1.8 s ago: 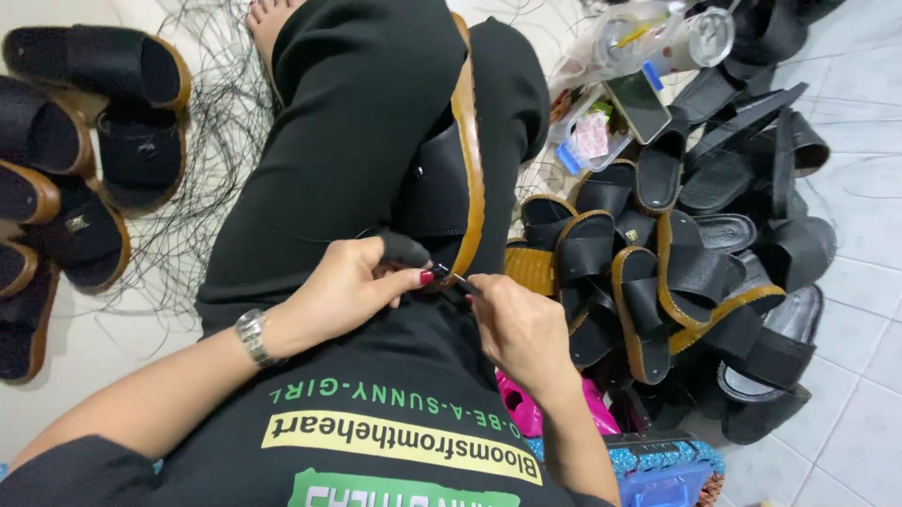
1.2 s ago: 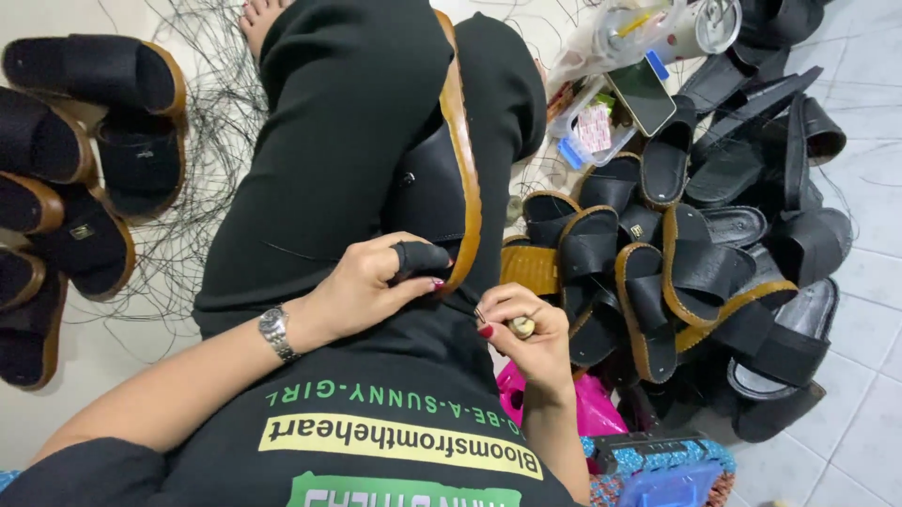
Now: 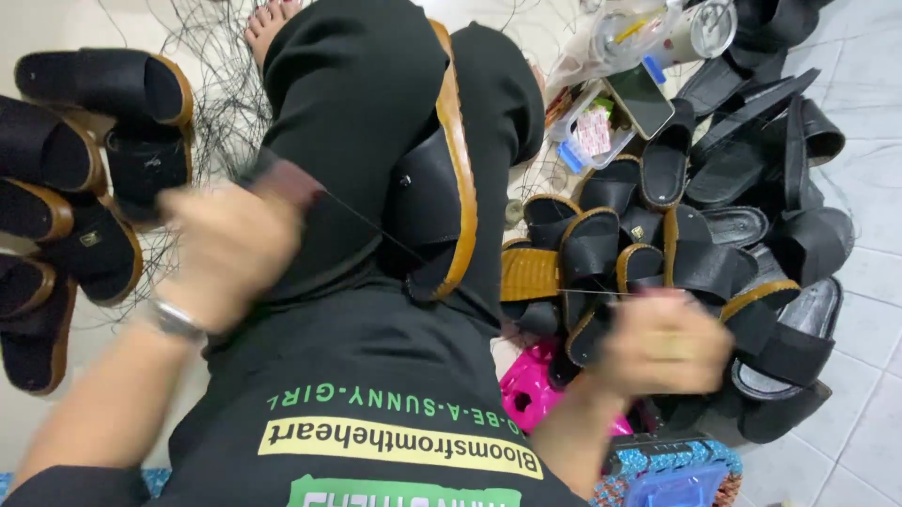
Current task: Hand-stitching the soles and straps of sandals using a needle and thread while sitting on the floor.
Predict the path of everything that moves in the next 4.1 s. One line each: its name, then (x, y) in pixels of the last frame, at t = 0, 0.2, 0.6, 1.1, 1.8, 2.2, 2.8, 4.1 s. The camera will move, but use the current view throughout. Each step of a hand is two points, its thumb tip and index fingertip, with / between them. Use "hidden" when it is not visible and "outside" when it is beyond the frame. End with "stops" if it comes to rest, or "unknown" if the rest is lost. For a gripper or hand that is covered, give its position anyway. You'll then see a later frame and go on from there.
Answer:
wooden-handled stitching awl: (660, 342) (633, 309) (487, 305) (454, 361) (497, 296) (481, 292) (454, 284) (545, 308)
black stitching thread: (378, 230) (406, 254) (439, 288) (388, 258) (310, 213) (351, 234) (422, 271) (480, 292)
left hand: (304, 203)/(262, 228) (315, 216)/(317, 177) (428, 281)/(398, 287) (433, 298)/(396, 294) (425, 298)/(435, 210) (435, 291)/(450, 208) (405, 310)/(405, 287) (456, 290)/(440, 267)
right hand: (673, 300)/(669, 290) (617, 277)/(641, 246) (450, 294)/(451, 301) (440, 348)/(426, 337) (495, 313)/(467, 265) (490, 299)/(458, 265) (460, 300)/(450, 272) (502, 302)/(507, 303)

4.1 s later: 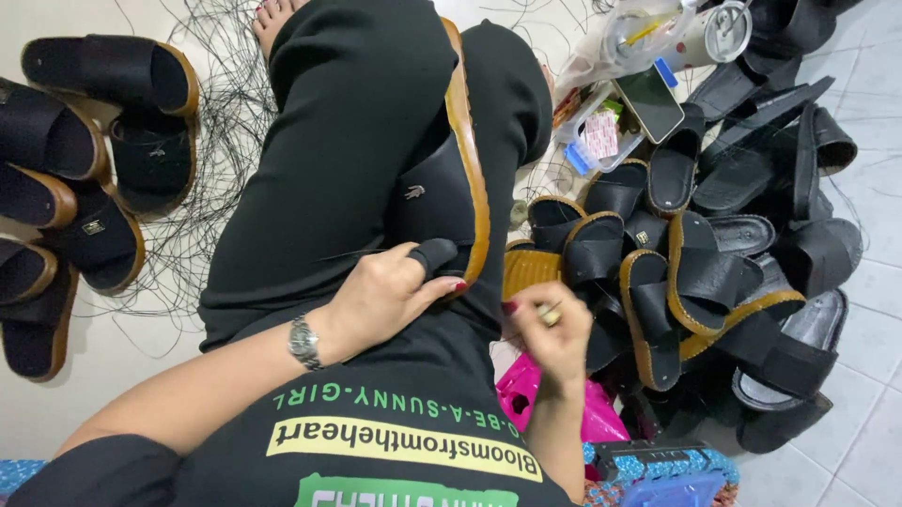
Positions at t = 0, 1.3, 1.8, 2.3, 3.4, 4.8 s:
black sandal with tan sole: (451, 172) (407, 207) (411, 204) (411, 210) (403, 202) (390, 205)
wooden-handled stitching awl: (545, 313) (418, 292) (403, 287) (400, 285) (389, 255) (446, 297)
black stitching thread: (482, 296) (281, 230) (281, 230) (281, 230) (366, 235) (415, 271)
left hand: (459, 292)/(443, 269) (398, 294)/(349, 311) (396, 295)/(357, 309) (393, 296)/(358, 302) (367, 289)/(334, 298) (366, 271)/(345, 276)
right hand: (503, 307)/(508, 307) (434, 296)/(406, 262) (423, 299)/(393, 261) (409, 294)/(389, 258) (393, 274)/(386, 248) (462, 335)/(442, 285)

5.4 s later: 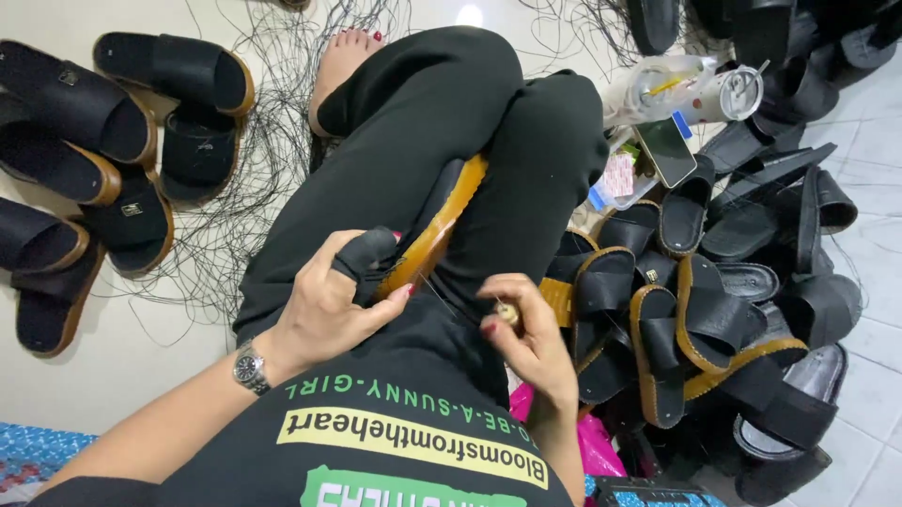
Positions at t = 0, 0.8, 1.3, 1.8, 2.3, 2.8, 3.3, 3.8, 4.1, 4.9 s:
wooden-handled stitching awl: (505, 313) (721, 386) (448, 287) (433, 288) (433, 283) (409, 275) (444, 301) (403, 274) (403, 271) (421, 273)
black stitching thread: (451, 300) (480, 320) (397, 262) (295, 258) hidden hidden hidden hidden hidden hidden
left hand: (411, 277)/(389, 249) (399, 299)/(393, 244) (338, 249)/(301, 207) (412, 297)/(379, 299) (399, 294)/(371, 298) (398, 290)/(369, 294) (395, 287)/(363, 293) stops
right hand: (476, 325)/(472, 305) (709, 378)/(747, 347) (464, 321)/(446, 275) (448, 303)/(422, 266) (425, 285)/(423, 251) (415, 271)/(399, 232) (446, 284)/(430, 269) (412, 269)/(400, 229) stops

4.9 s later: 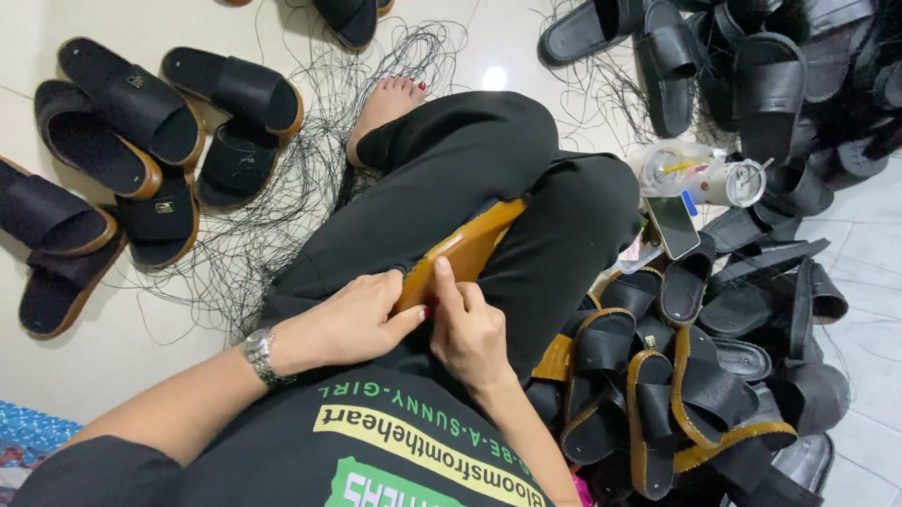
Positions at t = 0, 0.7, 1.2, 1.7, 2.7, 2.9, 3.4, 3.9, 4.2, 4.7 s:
black sandal with tan sole: (462, 251) (464, 267) (472, 267) (472, 271) (477, 263) (483, 263) (473, 259) (472, 254) (467, 255) (475, 261)
wooden-handled stitching awl: (452, 304) (466, 308) (457, 308) (459, 310) (457, 323) (472, 329) (492, 344) (502, 351) (592, 389) (489, 351)
black stitching thread: hidden (419, 288) (438, 286) (433, 285) (437, 300) (463, 322) (464, 319) (471, 323) (480, 335) (467, 322)
left hand: (420, 309)/(392, 315) (396, 312)/(377, 306) (418, 311)/(431, 289) (414, 285)/(390, 276) (438, 324)/(417, 305) (432, 326)/(410, 314) (427, 312)/(415, 315) (445, 303)/(427, 267) (447, 306)/(420, 285) (459, 314)/(423, 306)
right hand: (444, 295)/(440, 257) (460, 313)/(464, 268) (454, 317)/(463, 296) (459, 320)/(464, 299) (462, 335)/(464, 308) (492, 377)/(492, 333) (502, 359)/(491, 337) (513, 358)/(505, 350) (581, 386)/(562, 364) (495, 355)/(483, 350)

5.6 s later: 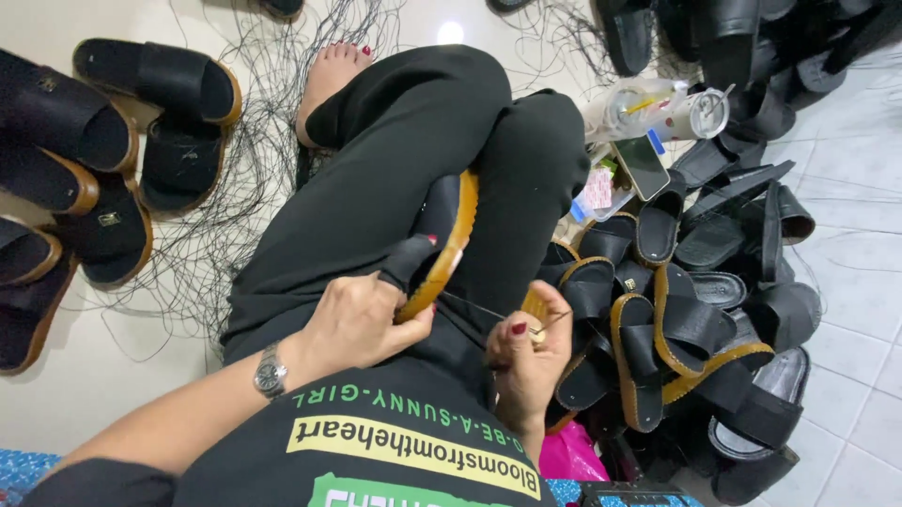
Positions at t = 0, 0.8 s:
black sandal with tan sole: (443, 239) (461, 216)
wooden-handled stitching awl: (538, 332) (475, 303)
left hand: (429, 313)/(404, 300) (440, 283)/(429, 199)
right hand: (512, 322)/(529, 289) (460, 293)/(499, 232)

